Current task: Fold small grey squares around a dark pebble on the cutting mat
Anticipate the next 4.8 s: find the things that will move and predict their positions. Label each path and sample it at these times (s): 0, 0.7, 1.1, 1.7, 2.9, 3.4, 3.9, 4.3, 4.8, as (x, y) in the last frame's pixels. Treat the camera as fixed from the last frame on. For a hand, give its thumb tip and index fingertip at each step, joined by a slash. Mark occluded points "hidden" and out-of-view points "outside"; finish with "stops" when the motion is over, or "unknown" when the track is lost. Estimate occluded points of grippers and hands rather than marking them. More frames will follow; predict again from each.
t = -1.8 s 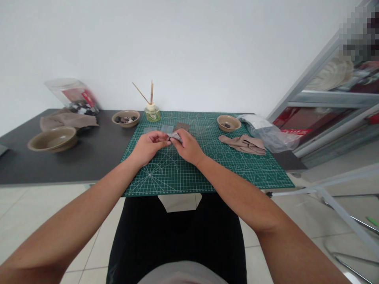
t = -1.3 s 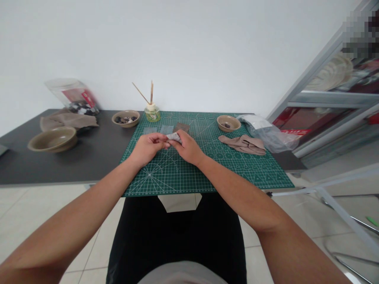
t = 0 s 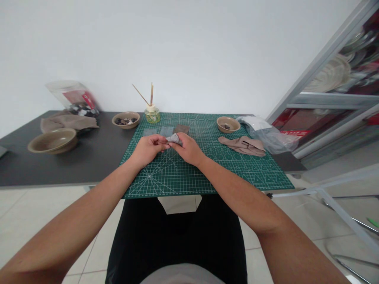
small grey sandpaper square: (174, 139) (173, 138) (173, 139) (173, 138) (173, 138) (174, 138) (174, 138) (174, 143) (173, 149)
left hand: (171, 147)/(167, 145) (171, 147)/(167, 146) (170, 147)/(167, 145) (170, 146)/(167, 145) (171, 147)/(167, 145) (171, 147)/(167, 146) (171, 147)/(167, 145) (166, 138)/(163, 136) (171, 145)/(167, 140)

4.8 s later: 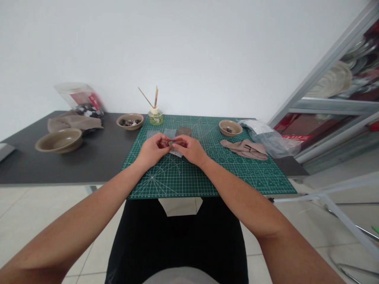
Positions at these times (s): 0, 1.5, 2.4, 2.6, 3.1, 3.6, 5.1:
small dark pebble: (171, 143) (178, 142) (175, 147) stops
left hand: (173, 147)/(170, 142) (173, 152)/(174, 149) stops
right hand: (173, 145)/(172, 141) (179, 144)/(176, 139) (174, 149)/(174, 147) (175, 152)/(174, 151) stops

